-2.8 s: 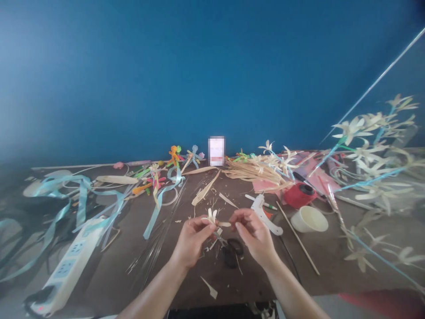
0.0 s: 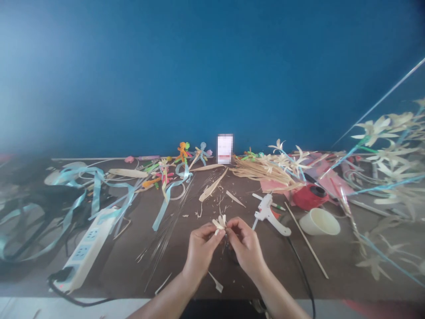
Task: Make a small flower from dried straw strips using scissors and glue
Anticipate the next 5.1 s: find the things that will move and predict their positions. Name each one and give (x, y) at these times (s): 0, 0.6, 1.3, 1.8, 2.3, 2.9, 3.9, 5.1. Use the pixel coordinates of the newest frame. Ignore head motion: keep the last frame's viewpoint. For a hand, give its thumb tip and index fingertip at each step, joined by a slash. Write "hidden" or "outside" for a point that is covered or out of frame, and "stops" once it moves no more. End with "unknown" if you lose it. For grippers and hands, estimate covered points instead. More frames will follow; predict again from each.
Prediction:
small straw flower: (220, 224) (222, 220) (220, 218) (224, 217) (225, 217) (224, 217) (220, 207) (217, 207)
white hot glue gun: (268, 212) (268, 212) (268, 212) (268, 212) (268, 212) (268, 212) (266, 210) (257, 238)
left hand: (224, 231)/(227, 233) (225, 228)/(229, 230) (222, 226)/(223, 229) (226, 226)/(226, 227) (226, 225)/(227, 227) (227, 227)/(227, 229) (223, 215)/(223, 216) (220, 216)/(222, 219)
right hand: (228, 230)/(229, 232) (229, 225)/(228, 228) (227, 226)/(224, 228) (230, 224)/(230, 227) (230, 224)/(230, 227) (228, 223)/(230, 230) (271, 218)/(276, 207) (261, 249)/(246, 248)

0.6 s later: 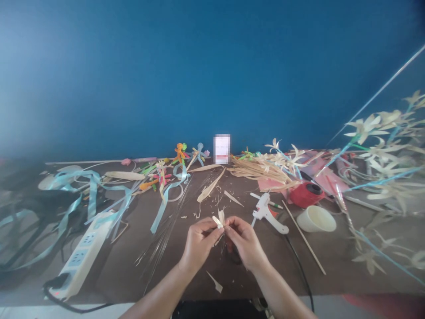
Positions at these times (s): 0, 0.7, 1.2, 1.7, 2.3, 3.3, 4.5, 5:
small straw flower: (220, 221) (218, 219) (222, 217) (223, 217) (222, 217) (218, 208) stops
white hot glue gun: (266, 211) (266, 211) (266, 211) (266, 211) (266, 211) (264, 209) (254, 237) (255, 240)
left hand: (223, 228)/(227, 230) (220, 226)/(221, 230) (224, 226)/(224, 227) (224, 225)/(225, 227) (225, 227)/(225, 229) (220, 216)/(221, 216) (218, 216)/(220, 220) (217, 216)/(220, 221)
right hand: (227, 225)/(226, 229) (225, 226)/(222, 229) (228, 224)/(228, 227) (228, 224)/(228, 227) (226, 224)/(228, 230) (269, 216)/(274, 205) (259, 248)/(244, 248) (258, 253)/(246, 248)

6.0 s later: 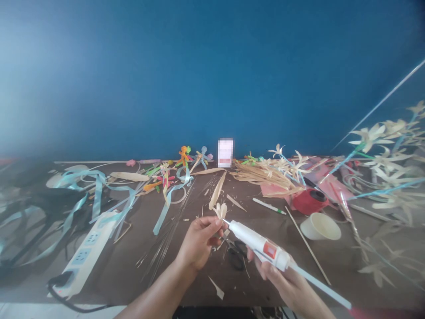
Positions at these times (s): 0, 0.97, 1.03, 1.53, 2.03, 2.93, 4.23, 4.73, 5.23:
small straw flower: (220, 212) (221, 212) (221, 212) (223, 213) (223, 213) (225, 213) (226, 212) (227, 216) (230, 224)
white hot glue gun: (261, 246) (262, 245) (262, 245) (262, 247) (263, 247) (266, 247) (267, 214) stops
left hand: (222, 221)/(224, 227) (221, 220)/(224, 226) (221, 221)/(224, 227) (223, 221)/(225, 228) (223, 222)/(225, 228) (225, 222)/(227, 229) (227, 221)/(227, 222) (228, 224)/(230, 225) (229, 233)/(232, 238)

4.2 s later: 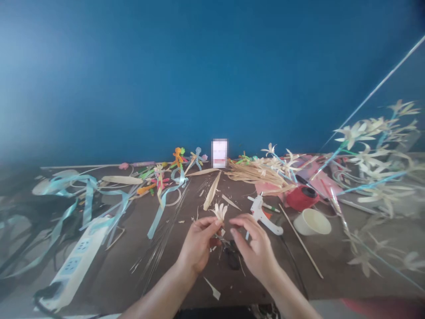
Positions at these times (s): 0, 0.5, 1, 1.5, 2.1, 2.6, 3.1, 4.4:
small straw flower: (220, 213) (221, 217) (224, 225) (222, 229) (216, 220) (215, 228) (202, 228) (206, 217)
left hand: (221, 221)/(221, 223) (222, 225)/(224, 226) (223, 234)/(226, 239) (222, 235)/(225, 235) (218, 231)/(216, 231) (218, 238)/(220, 242) (207, 235)/(205, 239) (209, 223)/(209, 224)
right hand: (238, 228)/(232, 224) (229, 228)/(226, 229) (230, 234)/(229, 234) (233, 239)/(233, 235) (224, 231)/(224, 231) (219, 233)/(223, 237) (206, 232)/(210, 236) (225, 212)/(228, 215)

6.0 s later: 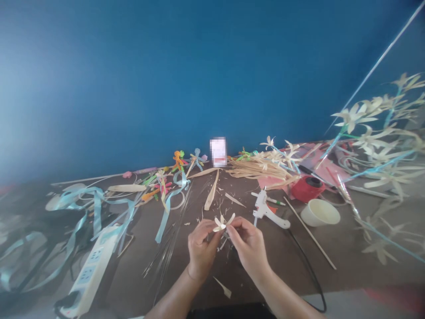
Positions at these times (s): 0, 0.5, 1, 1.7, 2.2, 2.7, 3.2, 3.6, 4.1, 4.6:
small straw flower: (220, 224) (220, 221) (225, 226) (225, 230) (226, 230) (226, 231) (227, 230) (228, 231) (224, 228) (192, 209)
left hand: (221, 230)/(223, 230) (223, 228)/(224, 229) (224, 231)/(229, 233) (224, 232)/(225, 231) (223, 234)/(225, 233) (224, 234)/(226, 233) (227, 235)/(230, 233) (227, 235)/(231, 234) (227, 233)/(228, 235) (199, 216)/(199, 216)
right hand: (229, 226)/(229, 232) (230, 225)/(230, 230) (231, 228)/(230, 231) (231, 231)/(227, 233) (232, 234)/(228, 234) (231, 239)/(228, 235) (232, 238)/(229, 233) (233, 239)/(230, 235) (232, 241)/(227, 235) (242, 233)/(238, 235)

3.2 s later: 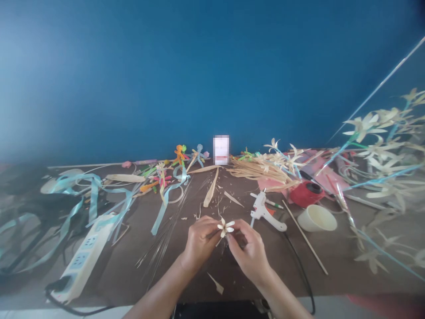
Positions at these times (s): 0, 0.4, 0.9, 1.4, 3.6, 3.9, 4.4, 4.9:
small straw flower: (225, 228) (226, 228) (223, 225) (192, 204) (199, 202) stops
left hand: (225, 232)/(228, 231) (225, 232)/(229, 232) (225, 230)/(226, 233) (198, 211)/(198, 211) (204, 209)/(206, 207) (202, 204)/(205, 203) (205, 206)/(208, 204) (206, 206)/(208, 204)
right hand: (231, 235)/(228, 231) (231, 236)/(228, 232) (230, 239)/(226, 232) (239, 231)/(235, 234) unknown

